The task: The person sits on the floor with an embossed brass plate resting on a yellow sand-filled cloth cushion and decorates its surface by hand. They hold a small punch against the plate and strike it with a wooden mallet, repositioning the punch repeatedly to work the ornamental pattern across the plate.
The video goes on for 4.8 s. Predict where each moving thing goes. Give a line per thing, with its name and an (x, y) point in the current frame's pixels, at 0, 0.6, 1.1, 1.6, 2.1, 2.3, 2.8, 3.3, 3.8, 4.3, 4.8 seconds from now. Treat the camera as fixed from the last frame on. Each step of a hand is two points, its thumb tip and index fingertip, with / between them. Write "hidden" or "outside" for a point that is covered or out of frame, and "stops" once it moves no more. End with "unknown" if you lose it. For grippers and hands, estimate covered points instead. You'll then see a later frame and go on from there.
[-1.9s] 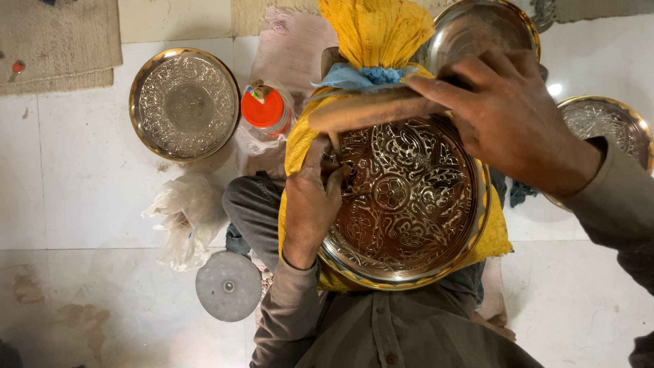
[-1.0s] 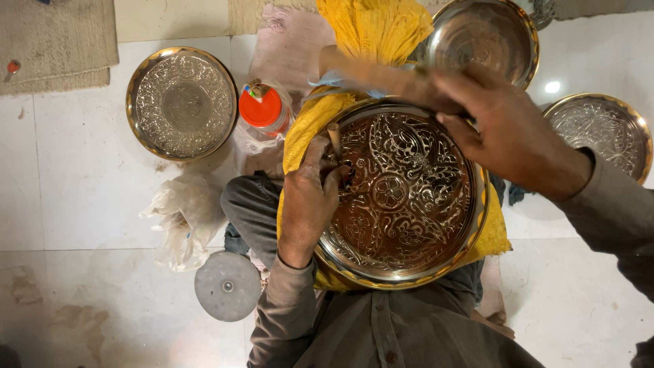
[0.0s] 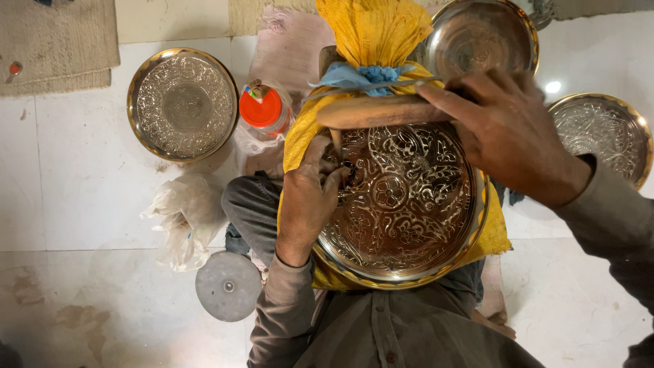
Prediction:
wooden mallet stick: (401, 109) (412, 79) (417, 77) (411, 96) (404, 110) (423, 82) (417, 129) (425, 119) (413, 116) (450, 71) (428, 111)
small punch tool: (337, 144) (339, 145) (341, 147) (342, 147) (342, 146) (343, 148) (329, 148) (356, 145) stops
left hand: (342, 171)/(334, 142) (344, 173)/(334, 139) (343, 173)/(335, 137) (345, 173)/(337, 140) (345, 174)/(339, 140) (343, 173)/(339, 139) (344, 168)/(333, 138) (358, 170)/(353, 141) stops
right hand: (448, 126)/(427, 82) (446, 130)/(437, 77) (447, 130)/(438, 78) (450, 133)/(435, 88) (448, 135)/(432, 90) (448, 136)/(443, 89) (460, 157)/(445, 115) (460, 156)/(456, 109) (453, 141)/(445, 92) (459, 132)/(469, 81) (463, 138)/(451, 105)

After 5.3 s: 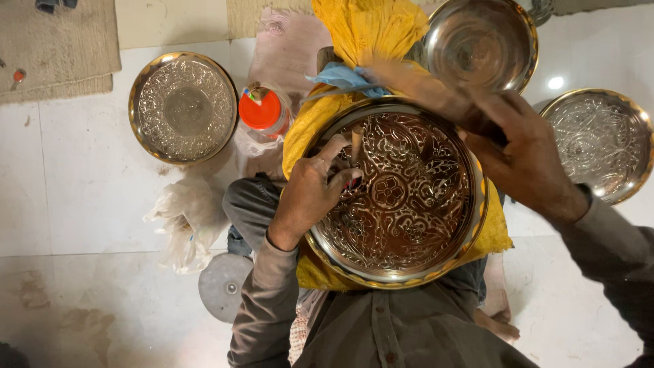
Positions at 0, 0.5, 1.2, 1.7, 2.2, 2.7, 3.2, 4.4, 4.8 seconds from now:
wooden mallet stick: (437, 98) (437, 132) (504, 124) (504, 141) (494, 102) (529, 175) (495, 218) (510, 218) (484, 221)
small punch tool: (356, 150) (316, 140) (308, 159) (315, 189) (365, 234) (372, 177) (420, 210) stops
left hand: (357, 172)/(353, 141) (338, 156)/(320, 125) (327, 168)/(304, 145) (332, 201)/(311, 174) (377, 251)/(364, 226) (380, 202)/(382, 173) (400, 229)/(422, 200) (398, 228)/(424, 193) (396, 225)/(429, 197)
right hand: (464, 138)/(460, 96) (465, 169)/(471, 124) (478, 164)/(496, 146) (478, 176)/(498, 166) (469, 144)/(493, 132) (508, 201)/(522, 193) (493, 260)/(511, 220) (501, 256)/(517, 218) (500, 258)/(514, 218)

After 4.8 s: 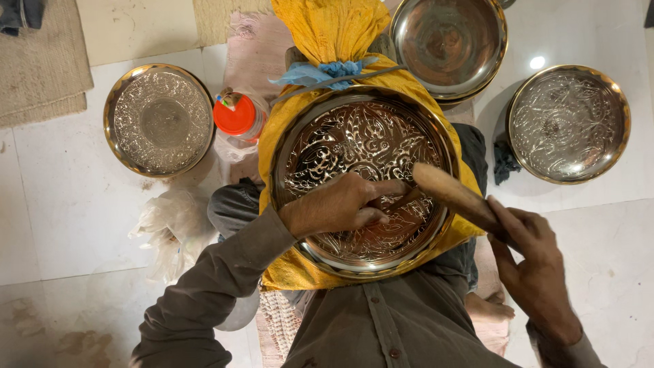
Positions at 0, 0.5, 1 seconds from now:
wooden mallet stick: (470, 205) (475, 210) (497, 213)

